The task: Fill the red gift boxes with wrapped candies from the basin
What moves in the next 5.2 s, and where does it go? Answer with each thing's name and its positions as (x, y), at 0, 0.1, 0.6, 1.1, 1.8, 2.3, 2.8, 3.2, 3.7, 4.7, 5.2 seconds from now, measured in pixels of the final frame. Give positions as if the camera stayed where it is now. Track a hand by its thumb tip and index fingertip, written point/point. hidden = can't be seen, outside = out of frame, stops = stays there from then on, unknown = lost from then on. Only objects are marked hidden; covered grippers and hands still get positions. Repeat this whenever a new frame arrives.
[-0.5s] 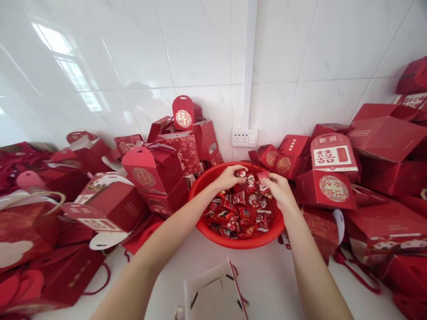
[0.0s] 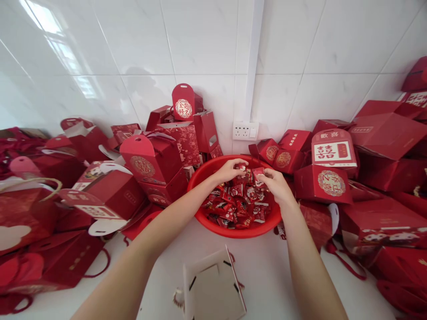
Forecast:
handful of red and white wrapped candies: (259, 176) (260, 174) (262, 174) (262, 174) (258, 178) (259, 175) (258, 174) (265, 172) stops
left hand: (245, 174)/(249, 166) (244, 175)/(250, 169) (245, 189)/(253, 183) (243, 203)/(238, 198) (250, 174)/(250, 172) (251, 177)/(253, 164) (255, 177)/(251, 177) (253, 188)/(255, 188) (250, 208)/(260, 194) (251, 204)/(257, 192) (257, 204)/(259, 200)
right hand: (255, 175)/(257, 176) (256, 174)/(257, 175) (257, 172)/(260, 174) (258, 173)/(260, 174) (254, 177)/(254, 176) (256, 174)/(261, 171) (257, 174)/(258, 171) (266, 170)/(268, 167) stops

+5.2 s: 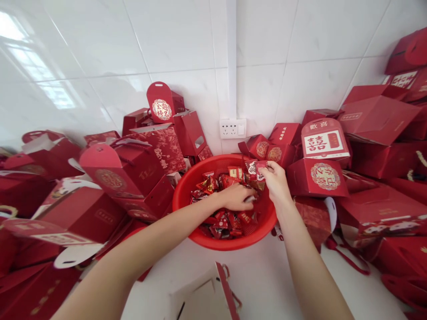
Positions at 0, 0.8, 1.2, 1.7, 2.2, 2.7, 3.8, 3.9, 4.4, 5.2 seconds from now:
left hand: (251, 206)/(253, 200) (238, 232)/(236, 222) (237, 221)/(249, 219) (237, 232)/(235, 227) (230, 222)/(227, 219) (233, 212)/(232, 208) (238, 200)/(239, 199) (239, 196)/(238, 195) (237, 190)/(232, 189) (223, 210)/(233, 213)

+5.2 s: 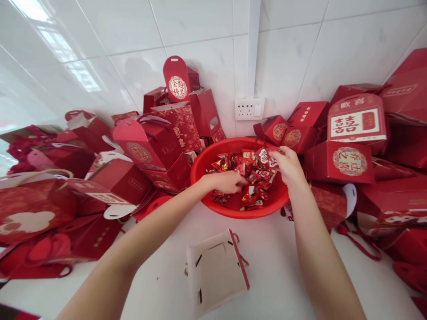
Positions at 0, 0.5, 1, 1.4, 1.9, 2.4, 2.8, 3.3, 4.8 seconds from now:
handful of red and white wrapped candies: (268, 158) (268, 158) (268, 158) (267, 158) (268, 158) (268, 158) (262, 167) (268, 162) (266, 163)
left hand: (235, 188)/(244, 192) (224, 202)/(227, 198) (234, 194)/(234, 193) (242, 202)/(255, 192) (248, 190)/(246, 182) (244, 158)/(244, 161) (243, 157)/(247, 157) (232, 159)/(235, 164) (237, 196)/(239, 194)
right hand: (268, 152)/(273, 152) (268, 153)/(273, 152) (268, 153)/(273, 152) (267, 153)/(273, 153) (267, 153)/(272, 153) (266, 153)/(267, 152) (257, 161)/(259, 159) (265, 156)/(267, 154) (262, 157)/(263, 155)

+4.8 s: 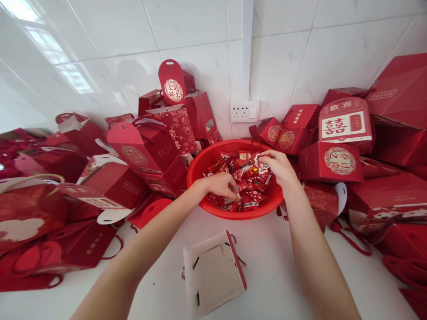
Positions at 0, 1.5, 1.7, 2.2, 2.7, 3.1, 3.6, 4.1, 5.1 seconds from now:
handful of red and white wrapped candies: (262, 164) (261, 163) (260, 161) (256, 159) (261, 155) (266, 155) (270, 154) (274, 152) (277, 154)
large white and red candy packet: hidden (230, 194) (227, 190) (227, 191) (228, 192) (235, 188) (244, 183) (252, 179) (252, 179)
left hand: (234, 197)/(236, 196) (243, 190)/(235, 190) (240, 166)/(237, 169) (241, 164)/(239, 162) (225, 200)/(223, 205) (221, 186)/(233, 186) (227, 211)/(231, 214) (237, 191)/(243, 173) (219, 182)/(228, 182)
right hand: (258, 158)/(258, 157) (258, 157)/(258, 155) (255, 155)/(256, 152) (250, 152)/(251, 148) (256, 147)/(257, 142) (262, 145)/(263, 139) (267, 143)/(267, 138) (272, 141)/(273, 137) (273, 143)/(274, 137)

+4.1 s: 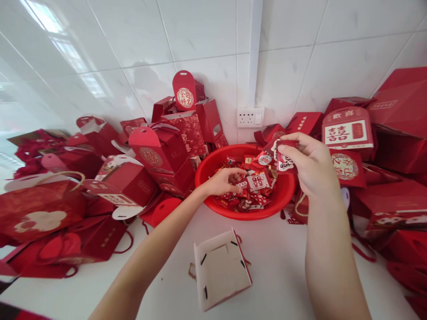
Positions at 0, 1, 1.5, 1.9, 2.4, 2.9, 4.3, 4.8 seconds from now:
small red gift box with rope handles: (222, 269) (222, 269) (222, 269) (222, 269) (222, 269) (222, 269) (233, 267) (235, 269)
handful of red and white wrapped candies: (279, 156) (281, 158) (282, 158) (282, 159) (273, 164) (232, 242) (232, 277) (232, 277)
left hand: (243, 193)/(248, 176) (225, 184)/(233, 184) (220, 181)/(223, 186) (223, 172)/(231, 168) (248, 179)/(251, 173) (199, 261)/(201, 266) (208, 254)/(237, 231) (224, 202)/(231, 200)
right hand: (278, 147)/(278, 142) (278, 148)/(280, 143) (279, 148)/(280, 143) (279, 148)/(280, 143) (269, 154)/(268, 148) (221, 235)/(222, 251) (236, 236)/(224, 229) unknown

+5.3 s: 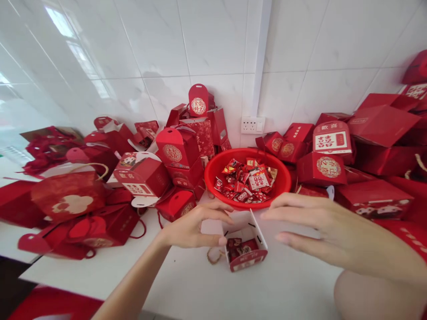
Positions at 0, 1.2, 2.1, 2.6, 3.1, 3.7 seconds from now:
small red gift box with rope handles: (244, 242) (246, 251) (249, 252) (247, 251) (245, 251) (254, 251)
left hand: (228, 246)/(237, 227) (232, 244)/(233, 222) (241, 246)/(247, 235) (244, 248)/(251, 234) (239, 242)/(251, 229) (269, 206)/(280, 181)

